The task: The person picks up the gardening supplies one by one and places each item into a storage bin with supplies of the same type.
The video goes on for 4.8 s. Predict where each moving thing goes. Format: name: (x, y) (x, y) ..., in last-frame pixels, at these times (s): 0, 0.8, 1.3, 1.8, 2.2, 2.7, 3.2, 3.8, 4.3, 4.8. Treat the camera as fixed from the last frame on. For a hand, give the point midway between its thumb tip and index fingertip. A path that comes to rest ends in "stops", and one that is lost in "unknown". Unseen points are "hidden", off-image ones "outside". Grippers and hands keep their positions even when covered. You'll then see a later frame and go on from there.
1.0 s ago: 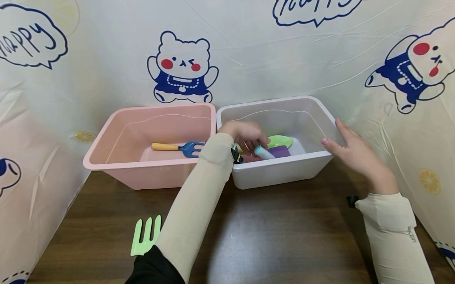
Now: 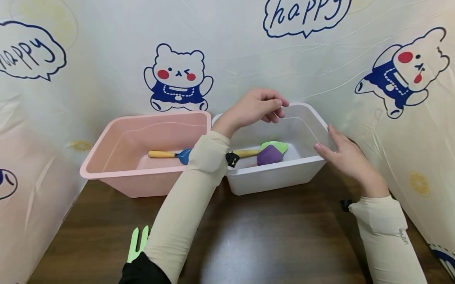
left hand: (278, 105) (241, 140) (191, 163) (145, 176) (103, 150) (98, 151) (98, 156) (95, 157) (95, 158) (93, 156)
right hand: (317, 134) (317, 134) (317, 134) (317, 133) (319, 134) (319, 133) (321, 134) (321, 136) (304, 143) (283, 154)

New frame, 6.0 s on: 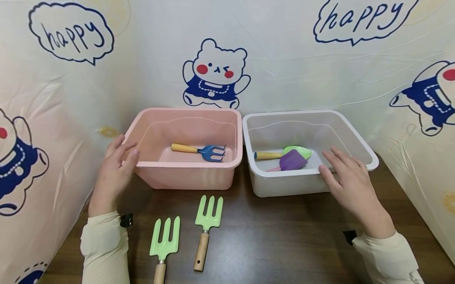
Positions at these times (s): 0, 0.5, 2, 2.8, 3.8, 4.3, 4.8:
left hand: (128, 146) (127, 147) (127, 147) (124, 147) (133, 146) (128, 146) (175, 184)
right hand: (315, 161) (294, 161) (221, 143) (218, 139) (225, 148) stops

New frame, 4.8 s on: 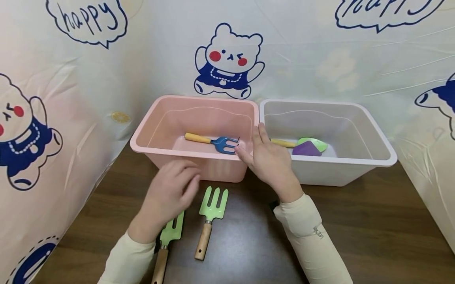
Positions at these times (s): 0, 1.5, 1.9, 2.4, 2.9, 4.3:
green garden fork with wooden handle: (209, 219) (214, 205) (211, 199) (208, 194) (206, 191) (194, 75)
left hand: (191, 174) (197, 212) (197, 202) (192, 192) (179, 179) (167, 72)

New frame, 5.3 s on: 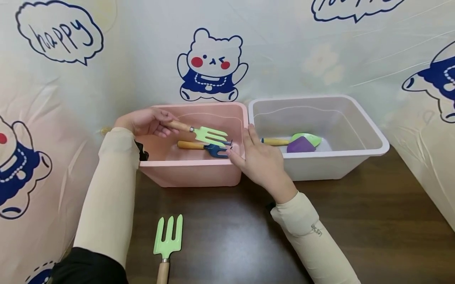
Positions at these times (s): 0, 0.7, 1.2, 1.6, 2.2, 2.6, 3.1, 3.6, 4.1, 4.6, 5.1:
green garden fork with wooden handle: (195, 131) (194, 128) (195, 128) (195, 129) (195, 129) (197, 130) (210, 157) stops
left hand: (171, 120) (170, 118) (170, 118) (170, 118) (169, 120) (170, 119) (169, 112) (170, 108) (164, 98) (157, 77) (144, 98)

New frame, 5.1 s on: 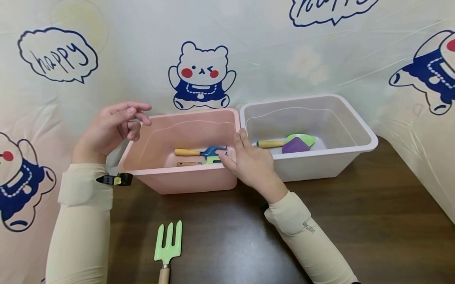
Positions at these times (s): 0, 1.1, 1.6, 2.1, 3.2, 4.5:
green garden fork with wooden handle: (166, 263) (165, 263) hidden hidden (171, 232) (169, 219)
left hand: (136, 110) (160, 281) unknown

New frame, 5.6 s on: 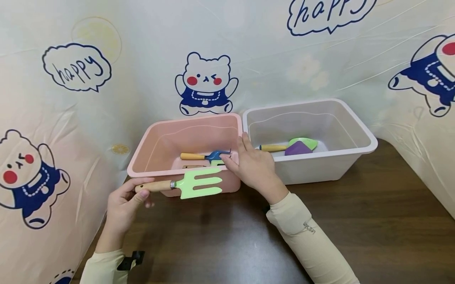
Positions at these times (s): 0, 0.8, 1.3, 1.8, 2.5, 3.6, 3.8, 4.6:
green garden fork with wooden handle: (176, 185) (175, 128) (184, 110) (180, 98) (190, 117) (182, 123) (183, 122) (192, 120)
left hand: (143, 185) (144, 126) (154, 106) (153, 96) (163, 113) (156, 119) (157, 118) (166, 116)

